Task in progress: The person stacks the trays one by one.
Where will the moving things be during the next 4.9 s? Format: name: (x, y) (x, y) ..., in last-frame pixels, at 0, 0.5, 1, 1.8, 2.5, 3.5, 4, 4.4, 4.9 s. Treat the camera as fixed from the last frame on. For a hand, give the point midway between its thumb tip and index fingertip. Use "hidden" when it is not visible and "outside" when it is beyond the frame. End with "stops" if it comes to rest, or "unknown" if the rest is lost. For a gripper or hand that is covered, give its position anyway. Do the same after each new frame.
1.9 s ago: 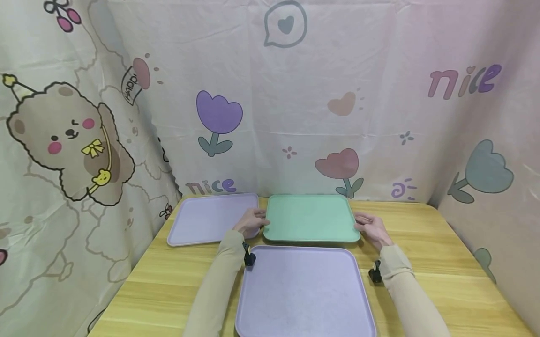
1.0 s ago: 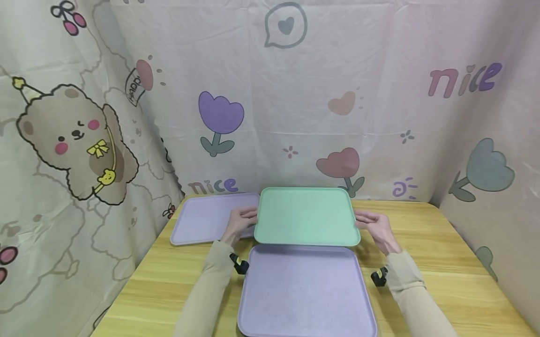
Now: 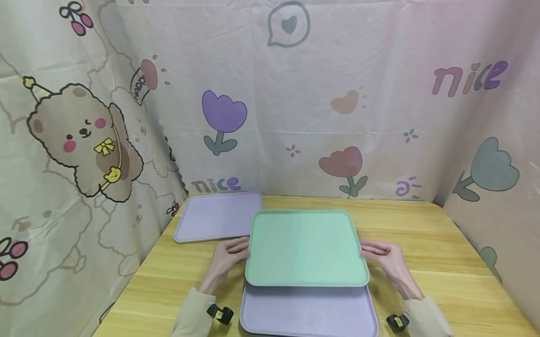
mint green tray: (305, 246) (303, 264) (306, 270) (306, 277) (307, 284) stops
left hand: (243, 247) (239, 260) (239, 261) (250, 239) (251, 244) (252, 244) (247, 242) (215, 233) (194, 232)
right hand: (357, 249) (357, 265) (361, 266) (348, 245) (346, 248) stops

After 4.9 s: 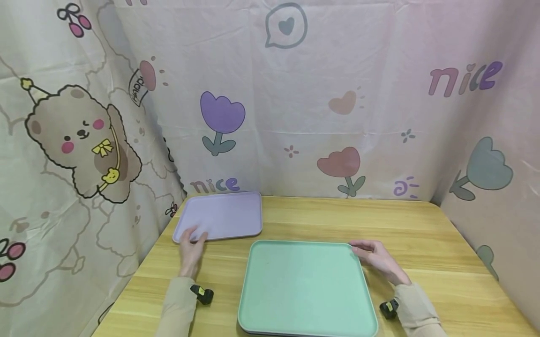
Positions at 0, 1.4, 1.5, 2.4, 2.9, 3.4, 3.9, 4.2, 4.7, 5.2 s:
lavender tray: (219, 216) (228, 217) (230, 217) (254, 218) (273, 217) (286, 217) (290, 217) (290, 217) (294, 219) (297, 219)
left hand: (192, 232) (179, 233) (181, 233) (205, 234) (222, 232) (233, 231) (236, 225) (240, 222) (245, 222) (245, 218)
right hand: (347, 249) (349, 247) (350, 247) (351, 248) (350, 248) (350, 248) (344, 232) (336, 223) (337, 225) (340, 222)

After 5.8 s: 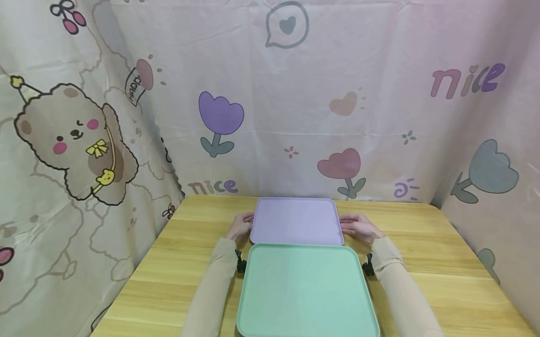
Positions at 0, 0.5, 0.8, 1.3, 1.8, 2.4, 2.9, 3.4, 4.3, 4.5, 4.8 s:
lavender tray: (297, 222) (296, 219) (297, 216) (297, 215) (299, 216) (299, 223) (302, 231) (301, 244) (302, 264) (302, 269) (303, 273)
left hand: (247, 222) (247, 219) (247, 215) (247, 214) (246, 215) (242, 221) (242, 228) (240, 242) (239, 259) (238, 261) (234, 256)
right hand: (339, 225) (337, 223) (338, 221) (339, 220) (342, 218) (345, 225) (351, 235) (353, 246) (359, 253) stops

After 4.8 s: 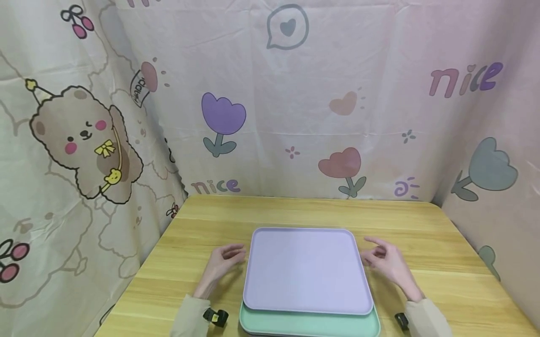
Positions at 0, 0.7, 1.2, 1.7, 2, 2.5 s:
lavender tray: (306, 269) (306, 270) (307, 278) (307, 282) (307, 284) hidden
left hand: (238, 253) (251, 238) (250, 242) stops
right hand: (360, 248) (344, 235) (346, 243) stops

